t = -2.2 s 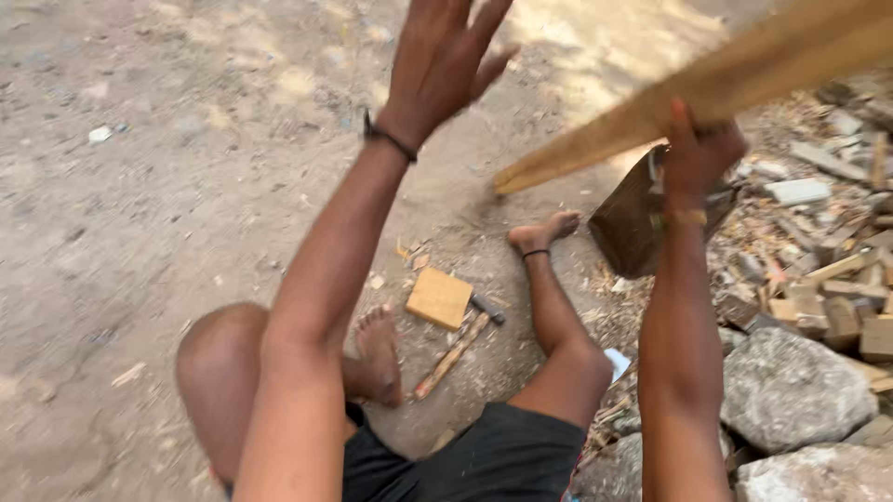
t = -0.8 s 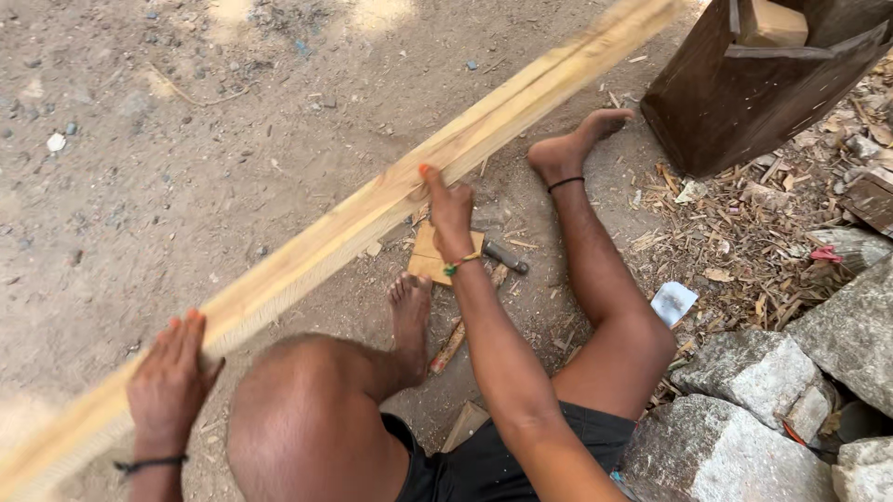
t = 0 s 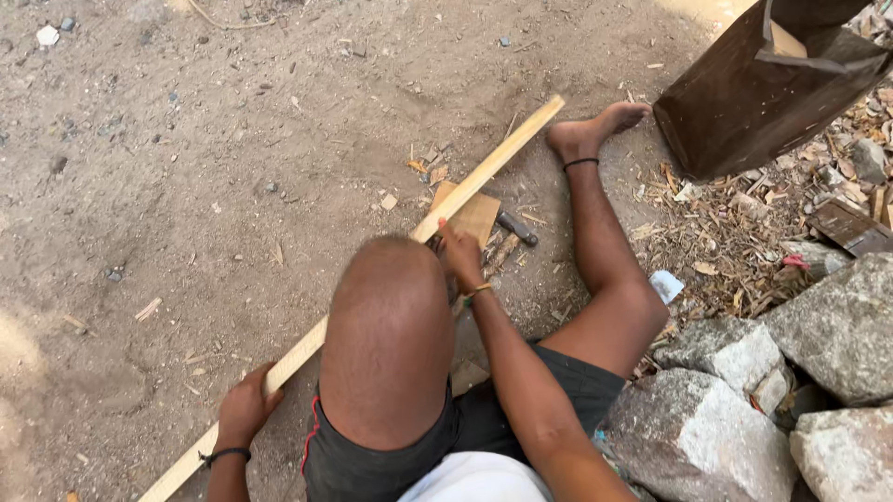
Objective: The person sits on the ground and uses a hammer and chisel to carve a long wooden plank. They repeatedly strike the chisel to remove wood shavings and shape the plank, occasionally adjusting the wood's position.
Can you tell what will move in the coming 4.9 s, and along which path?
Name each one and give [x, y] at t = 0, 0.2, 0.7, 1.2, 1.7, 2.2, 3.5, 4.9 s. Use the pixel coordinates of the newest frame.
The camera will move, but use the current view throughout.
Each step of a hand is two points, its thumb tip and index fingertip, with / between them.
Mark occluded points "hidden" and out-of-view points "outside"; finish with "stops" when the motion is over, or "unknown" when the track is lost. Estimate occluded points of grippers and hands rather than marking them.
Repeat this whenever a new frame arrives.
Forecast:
long pale wooden plank: [321, 335] [300, 350] [365, 311] [365, 311] [365, 311] [408, 263] [431, 255] [434, 252]
wooden-handled hammer: [500, 255] [500, 255] [500, 255] [500, 255] [500, 255] [500, 255] [470, 274] [470, 275]
thin metal chisel: hidden hidden hidden [517, 294] [441, 272] hidden [429, 241] [435, 245]
left hand: [282, 391]/[271, 360] [292, 371]/[280, 347] [330, 349]/[319, 336] [232, 348]/[227, 345] [438, 285]/[435, 274] [403, 240]/[400, 243] [423, 251]/[418, 254] [425, 251]/[422, 257]
right hand: [441, 221]/[448, 246] [522, 236]/[517, 251] [542, 289]/[533, 304] [530, 275]/[517, 280] [458, 237]/[439, 231] [491, 272]/[513, 278] [463, 282]/[477, 268] [468, 284]/[479, 273]

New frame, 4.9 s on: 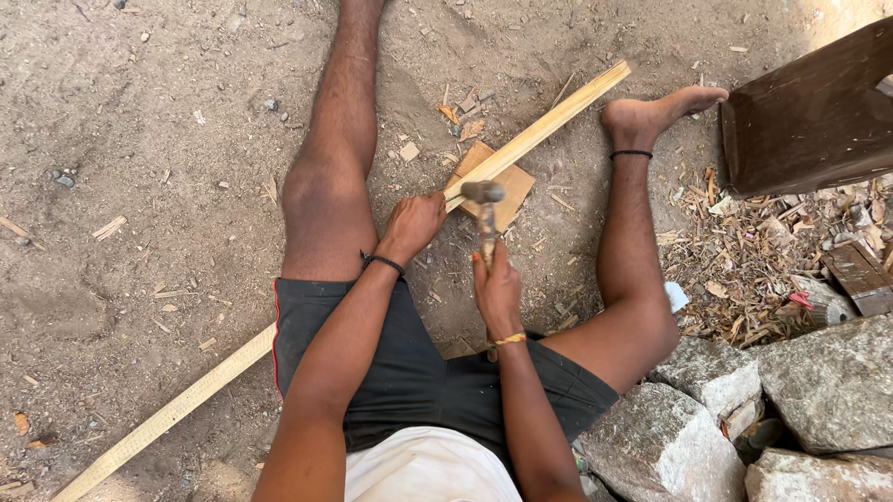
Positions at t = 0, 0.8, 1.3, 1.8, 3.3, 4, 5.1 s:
wooden-handled hammer: [487, 244] [492, 254] [525, 249] [513, 250] [531, 240] [530, 241] [500, 256]
right hand: [484, 253]/[497, 244] [482, 256]/[491, 249] [511, 251]/[517, 253] [503, 250]/[502, 257] [524, 239]/[520, 250] [522, 238]/[515, 247] [495, 248]/[489, 258]

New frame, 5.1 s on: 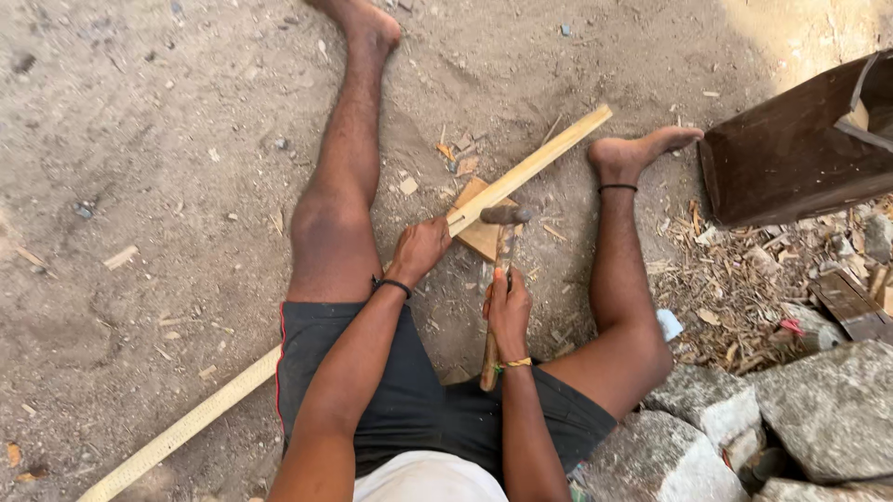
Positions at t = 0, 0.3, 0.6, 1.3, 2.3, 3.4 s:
long pale wooden plank: [449, 226] [448, 225] [445, 230] [443, 229] [426, 239] [417, 233]
wooden-handled hammer: [501, 276] [529, 260] [494, 283] [490, 291] [511, 277] [469, 266]
thin metal chisel: [455, 222] [456, 221] [454, 226] [450, 230] [434, 234] [422, 228]
left hand: [445, 230]/[438, 230] [445, 234]/[439, 232] [443, 234]/[436, 231] [441, 236]/[438, 229] [424, 242]/[425, 225] [411, 238]/[414, 223]
right hand: [496, 270]/[491, 279] [526, 263]/[518, 273] [489, 269]/[487, 276] [490, 279]/[487, 288] [504, 280]/[500, 283] [462, 272]/[470, 267]

